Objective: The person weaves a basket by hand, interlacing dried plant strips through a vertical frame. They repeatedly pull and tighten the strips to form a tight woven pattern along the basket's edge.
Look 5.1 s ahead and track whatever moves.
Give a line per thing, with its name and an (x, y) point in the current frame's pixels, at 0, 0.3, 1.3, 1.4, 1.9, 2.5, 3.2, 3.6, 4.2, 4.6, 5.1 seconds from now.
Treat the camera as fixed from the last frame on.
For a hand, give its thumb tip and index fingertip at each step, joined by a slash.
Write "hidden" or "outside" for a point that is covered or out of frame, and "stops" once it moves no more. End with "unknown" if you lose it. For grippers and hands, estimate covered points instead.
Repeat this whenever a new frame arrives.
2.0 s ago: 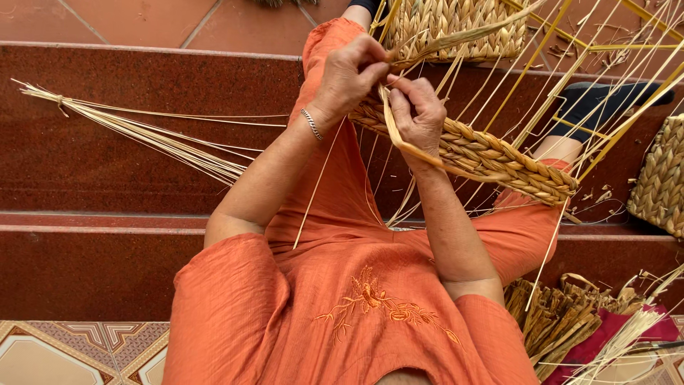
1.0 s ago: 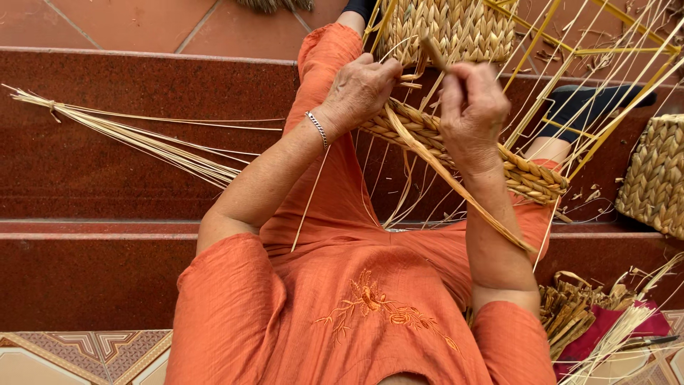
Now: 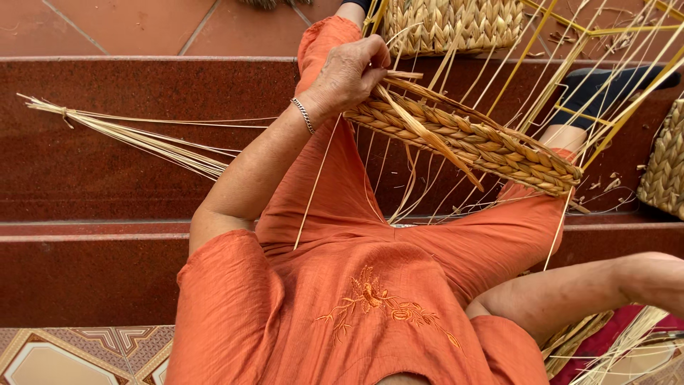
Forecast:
partly woven basket on yellow frame: (465, 137) (491, 146) (489, 143) (506, 149) (473, 135) (488, 140) (446, 128) (461, 144) (451, 141) (467, 143) (468, 141)
pale dried plant strip: (430, 137) (403, 121) (407, 97) (421, 76) (548, 109) (411, 99) (425, 114) (436, 127) (436, 139) (445, 152) (443, 150)
brown dried plant strip: (470, 112) (404, 82) hidden hidden (459, 157) (504, 130) (577, 86) (529, 131) hidden hidden hidden
left hand: (384, 68)/(380, 64) (377, 76)/(375, 70) (389, 66)/(392, 66) (387, 75)/(400, 70) (411, 68)/(402, 64) (394, 55)/(398, 30) (398, 108)/(406, 88) (404, 85)/(404, 75) (392, 58)/(404, 53) (392, 50)/(398, 40) (401, 81)/(403, 78)
right hand: (620, 151)/(653, 130) (420, 95)/(426, 71) (424, 96)/(428, 98) (434, 67)/(444, 71) (443, 85)/(443, 89) (418, 102)/(431, 100) (448, 77)/(459, 83) (433, 101)/(440, 93) (465, 133)/(466, 143) (540, 196)/(538, 195) (536, 288)/(545, 286)

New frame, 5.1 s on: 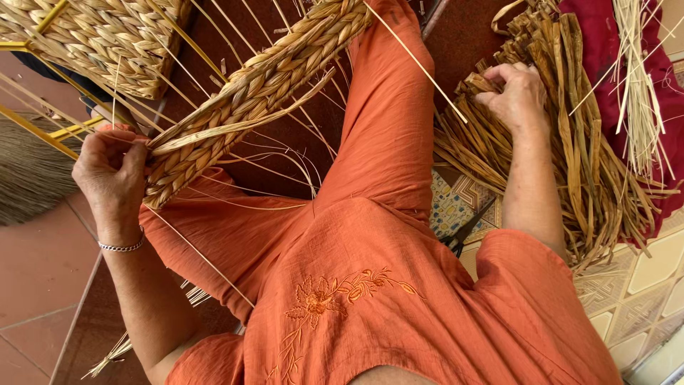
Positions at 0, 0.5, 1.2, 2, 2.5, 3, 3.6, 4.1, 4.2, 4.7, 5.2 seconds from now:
partly woven basket on yellow frame: (256, 91) (250, 94) (247, 94) (229, 100) (256, 86) (217, 128) (221, 118) (210, 123) (211, 124) (199, 133) (212, 130)
brown dried plant strip: hidden hidden hidden (306, 84) (316, 89) (316, 89) (242, 112) (236, 115) (237, 116) (302, 98) (327, 89)
long dark-tipped dried plant strip: hidden (483, 66) (474, 95) outside (175, 132) (183, 128) (170, 106) (151, 96) (158, 79) (168, 1) (177, 133)
left hand: (139, 144)/(133, 144) (138, 142)/(132, 143) (138, 142)/(131, 143) (140, 162)/(132, 172) (137, 129)/(104, 119) (147, 123)/(149, 127) (161, 122)/(156, 135) (131, 140)/(128, 148) (123, 136)/(126, 146) (142, 145)/(127, 145) (139, 125)/(128, 129)
right hand: (483, 88)/(487, 79) (480, 73)/(489, 63) (466, 88)/(467, 85) (147, 143)/(165, 133) (178, 114)/(182, 109) (202, 124)/(210, 115) (171, 98)/(196, 89) (162, 63)/(181, 47) (168, 23)/outside (146, 116)/(127, 92) (194, 120)/(211, 107)

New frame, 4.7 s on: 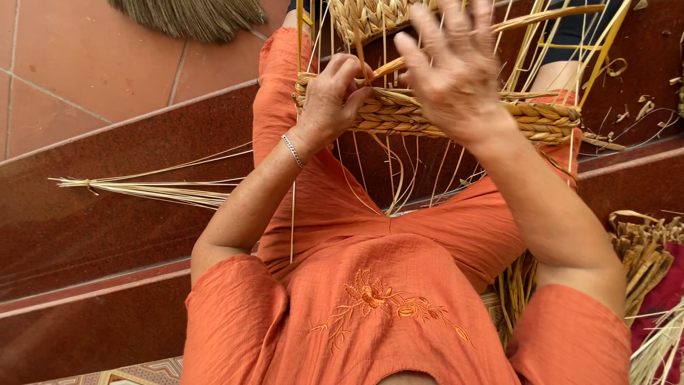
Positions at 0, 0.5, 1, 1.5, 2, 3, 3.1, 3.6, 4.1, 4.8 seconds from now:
partly woven basket on yellow frame: (417, 113) (409, 115) (421, 109) (422, 109) (427, 110) (414, 115) (412, 114) (430, 113) (430, 113) (439, 119)
brown dried plant strip: (550, 163) (531, 163) (537, 153) hidden hidden hidden hidden hidden hidden hidden
long dark-tipped dried plant strip: (513, 24) (384, 96) (410, 94) (406, 94) (444, 121) (576, 142) (576, 143) (596, 133) hidden hidden
left hand: (370, 85)/(364, 77) (369, 69)/(363, 66) (368, 61)/(372, 64) (372, 89)/(386, 73) (396, 77)/(386, 81) (384, 70)/(382, 67) (384, 74)/(378, 55) (394, 68)/(400, 74) (415, 82)/(406, 76) (402, 67)/(402, 60)
right hand: (410, 75)/(421, 51) (402, 97)/(421, 99) (436, 99)/(438, 102) (430, 106)/(436, 92) (436, 82)/(443, 81) (410, 117)/(430, 114) (409, 119)/(428, 119) (452, 93)/(464, 100) (451, 81)/(461, 80) (507, 123)/(514, 127)

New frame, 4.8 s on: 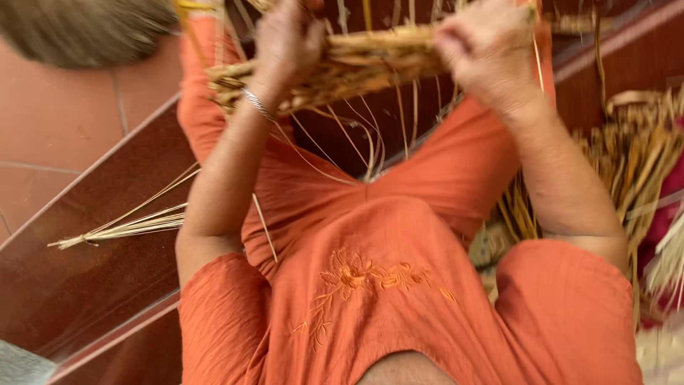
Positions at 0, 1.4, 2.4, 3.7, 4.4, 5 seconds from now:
partly woven basket on yellow frame: (374, 62) (365, 63) (356, 56) (360, 62) (356, 59) (364, 57)
long dark-tipped dried plant strip: hidden (524, 67) (517, 40) (470, 11) (491, 53) (534, 31)
left hand: (319, 18)/(315, 10) (311, 43)/(305, 46) (309, 24)/outside (326, 39)/(319, 36) (302, 14)/outside (337, 43)/(346, 18)
right hand: (443, 42)/(452, 44) (385, 40)/(399, 45) (369, 39)/(381, 24) (351, 31)/(367, 15) (526, 45)/(525, 38) (428, 54)/(428, 43)

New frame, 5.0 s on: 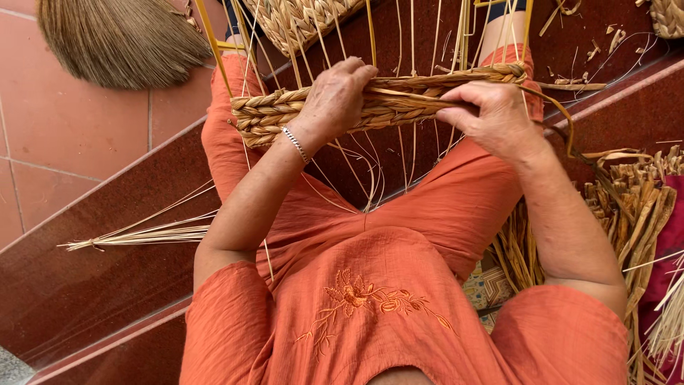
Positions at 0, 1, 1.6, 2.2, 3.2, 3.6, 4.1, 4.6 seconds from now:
partly woven basket on yellow frame: (385, 103) (385, 105) (377, 101) (374, 92) (358, 107) (356, 108) stops
long dark-tipped dried plant strip: (540, 98) (457, 0) (430, 36) (457, 52) (522, 123) (527, 97) hidden hidden
left hand: (361, 87)/(372, 67) (361, 72)/(368, 74) (335, 42)/(340, 29) (234, 63)/(238, 69) (328, 58)/(326, 58) (366, 69)/(370, 68) (386, 85)/(372, 82) (383, 97)/(384, 93)
right hand: (442, 107)/(444, 97) (379, 36)/(379, 30) (452, 59)/(438, 75) (503, 87)/(484, 101) (394, 119)/(399, 103) (400, 94)/(403, 92) (407, 79)/(415, 75) (405, 83)/(413, 72)

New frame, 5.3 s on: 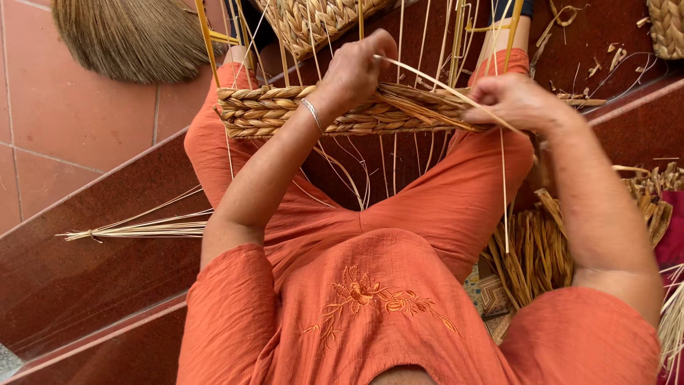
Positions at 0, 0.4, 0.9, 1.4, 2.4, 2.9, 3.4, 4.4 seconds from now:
partly woven basket on yellow frame: (369, 111) (360, 106) (372, 103) (363, 104) (354, 108) (354, 109) (363, 104) (362, 104)
long dark-tipped dried plant strip: (438, 115) (477, 113) (418, 98) (403, 74) (497, 116) (564, 54) (563, 68) (560, 98)
left hand: (374, 57)/(384, 55) (363, 29)/(363, 51) (369, 61)/(363, 11) (384, 84)/(394, 65) (394, 75)/(392, 78) (399, 60)/(393, 65) (399, 66)/(397, 65) (408, 65)/(411, 66)
right hand: (462, 114)/(468, 112) (527, 111)/(531, 120) (431, 107)/(444, 86) (423, 56)/(428, 63) (424, 83)/(441, 76) (599, 51)/(602, 52) (585, 71)/(586, 64) (427, 103)/(439, 91)

